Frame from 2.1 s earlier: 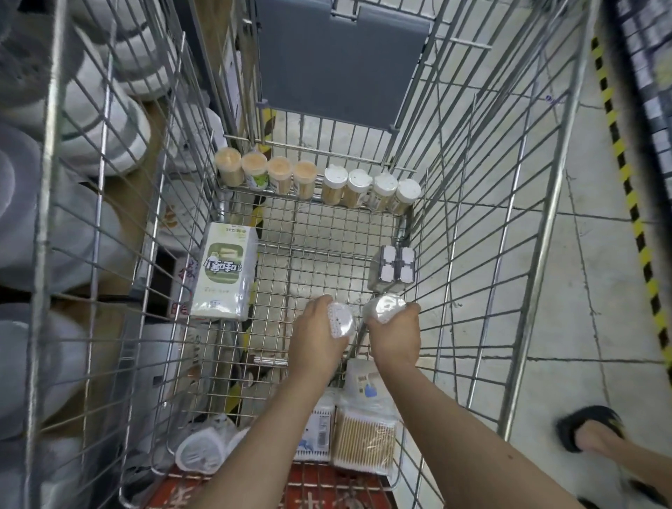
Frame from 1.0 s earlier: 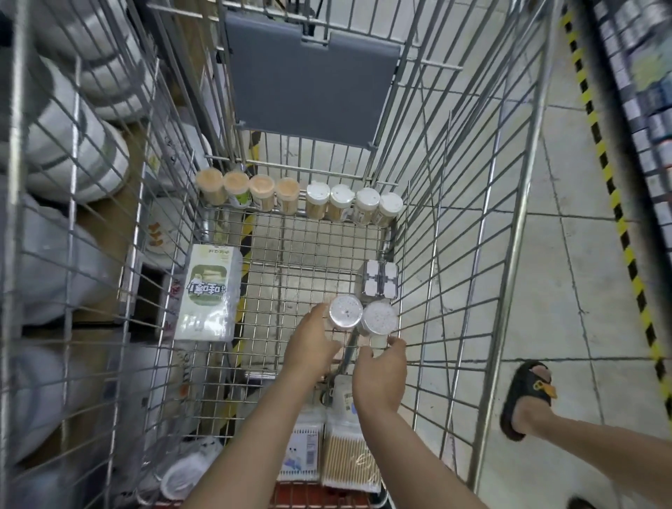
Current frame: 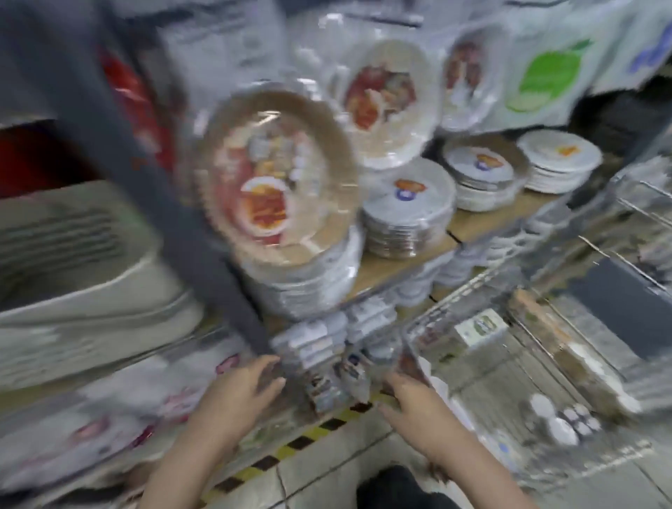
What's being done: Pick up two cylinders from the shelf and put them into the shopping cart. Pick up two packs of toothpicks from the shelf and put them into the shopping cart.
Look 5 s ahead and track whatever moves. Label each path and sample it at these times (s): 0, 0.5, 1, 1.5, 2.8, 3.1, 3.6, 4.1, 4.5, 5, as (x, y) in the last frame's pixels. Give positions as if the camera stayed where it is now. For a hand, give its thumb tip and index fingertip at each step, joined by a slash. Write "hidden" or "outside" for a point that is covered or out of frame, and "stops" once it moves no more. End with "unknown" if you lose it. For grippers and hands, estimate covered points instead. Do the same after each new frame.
flat clear pack of wooden sticks: hidden outside outside outside outside outside (407, 414) (467, 362) (478, 375) (475, 415)
flat clear pack of wooden sticks: hidden outside outside outside outside (201, 404) outside outside (538, 437) (500, 445)
left hand: (288, 374)/(284, 351) outside outside outside outside outside (393, 415)/(394, 391) (466, 346)/(474, 347) (478, 372)/(479, 360) (479, 403)/(484, 406)
right hand: (371, 400)/(370, 381) outside outside outside outside (211, 444)/(207, 415) outside outside (538, 455)/(551, 449) (508, 464)/(518, 461)

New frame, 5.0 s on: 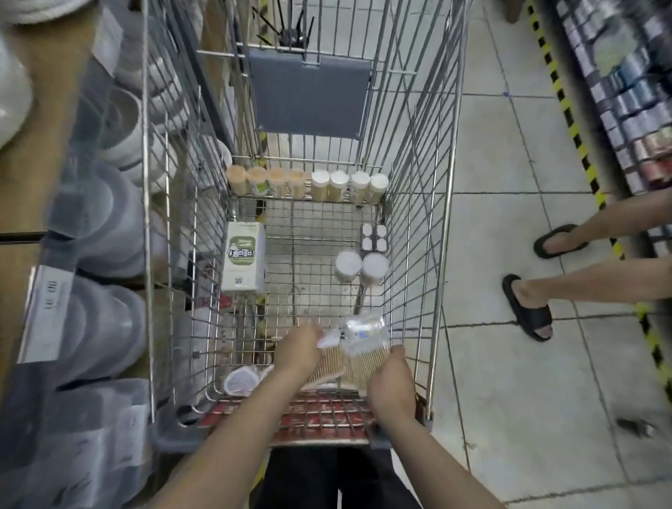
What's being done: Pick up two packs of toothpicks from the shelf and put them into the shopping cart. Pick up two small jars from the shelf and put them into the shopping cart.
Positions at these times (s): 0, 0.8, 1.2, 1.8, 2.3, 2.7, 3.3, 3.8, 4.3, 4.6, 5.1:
left hand: (318, 346)/(323, 338) (312, 348)/(322, 342) (320, 353)/(322, 332) (361, 322)/(352, 302) (358, 328)/(361, 309) (312, 342)/(312, 332) outside unknown
right hand: (386, 374)/(386, 353) (376, 372)/(374, 361) (359, 376)/(391, 364) (349, 385)/(373, 361) (353, 382)/(369, 361) (356, 385)/(359, 375) outside/(383, 492) unknown

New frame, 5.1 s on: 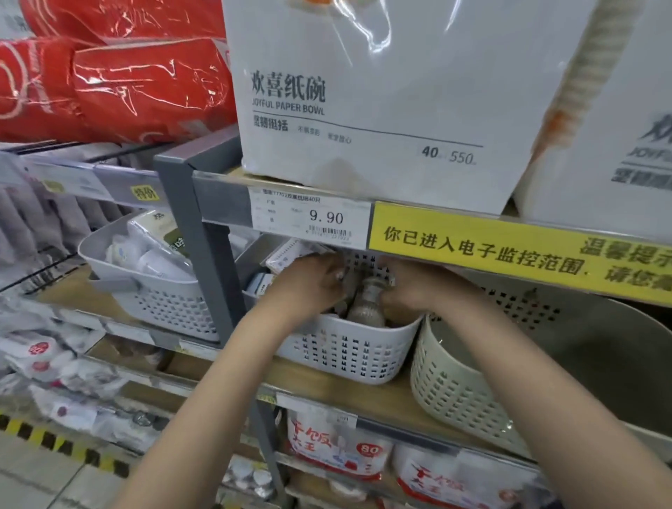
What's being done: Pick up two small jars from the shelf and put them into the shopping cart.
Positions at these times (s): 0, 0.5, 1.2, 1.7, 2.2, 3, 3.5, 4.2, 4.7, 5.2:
clear toothpick jar with tan top: hidden hidden (318, 330) outside outside outside outside outside outside outside
clear toothpick jar with tan top: (395, 295) (386, 286) (433, 425) outside hidden hidden outside outside outside outside
left hand: (342, 287)/(345, 269) (337, 296)/(344, 278) (343, 377)/(341, 306) outside unknown
right hand: (378, 295)/(379, 271) (373, 304)/(381, 286) (463, 399)/(402, 394) outside unknown

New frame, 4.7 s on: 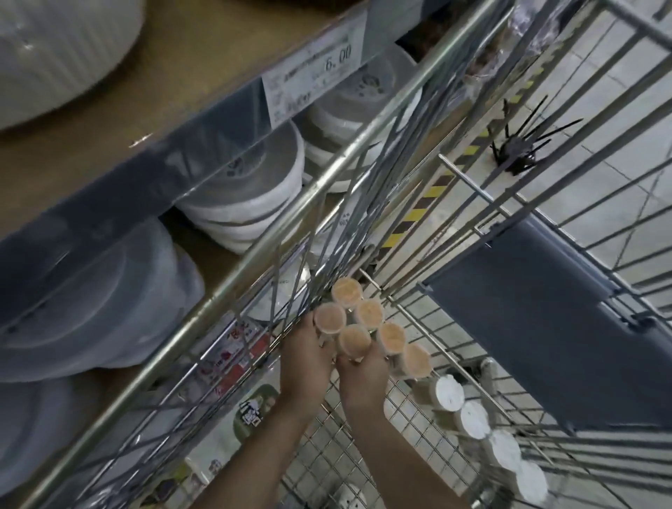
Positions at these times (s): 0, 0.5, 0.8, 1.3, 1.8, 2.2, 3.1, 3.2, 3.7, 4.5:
left hand: (335, 333)/(328, 311) (324, 334)/(326, 322) (306, 357)/(308, 336) outside unknown
right hand: (338, 351)/(348, 339) (334, 348)/(347, 341) (347, 385)/(358, 363) outside unknown

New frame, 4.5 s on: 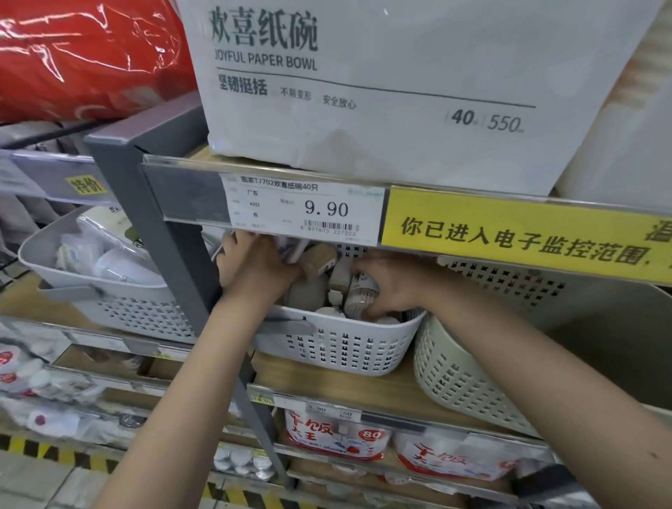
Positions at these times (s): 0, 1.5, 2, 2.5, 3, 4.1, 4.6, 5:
white-lidded labelled toothpick jar: hidden hidden (324, 280) (340, 302) outside outside outside outside
white-lidded labelled toothpick jar: hidden hidden (375, 286) (400, 319) outside outside outside outside
left hand: (306, 270)/(268, 224) (344, 320)/(326, 314) (337, 270)/(332, 250) (347, 278)/(349, 244) outside outside outside outside
right hand: (359, 316)/(352, 276) (379, 316)/(392, 317) (369, 283)/(370, 255) (402, 310)/(398, 284) outside outside outside outside

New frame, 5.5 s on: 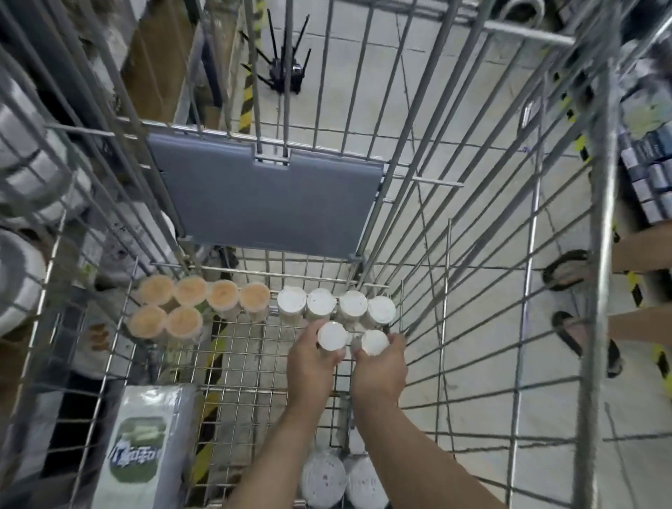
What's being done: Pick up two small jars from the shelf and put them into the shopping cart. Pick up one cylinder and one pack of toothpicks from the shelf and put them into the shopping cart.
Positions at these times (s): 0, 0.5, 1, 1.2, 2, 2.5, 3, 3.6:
white-lidded labelled toothpick jar: (332, 339) (344, 335) (348, 338) (348, 338) (348, 338) (348, 338) hidden hidden
left hand: (344, 354)/(336, 325) (346, 349)/(336, 327) (336, 357)/(333, 338) (294, 398)/(292, 380) unknown
right hand: (362, 343)/(383, 334) (374, 357)/(381, 341) (379, 365)/(381, 353) (367, 389)/(370, 364) unknown

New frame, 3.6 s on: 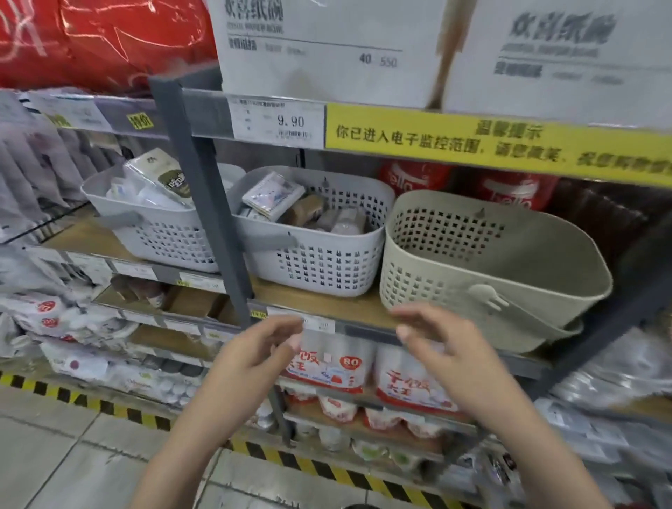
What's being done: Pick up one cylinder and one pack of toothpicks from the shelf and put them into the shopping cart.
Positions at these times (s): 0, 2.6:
left hand: (298, 335)/(310, 316) (294, 213)/(299, 211)

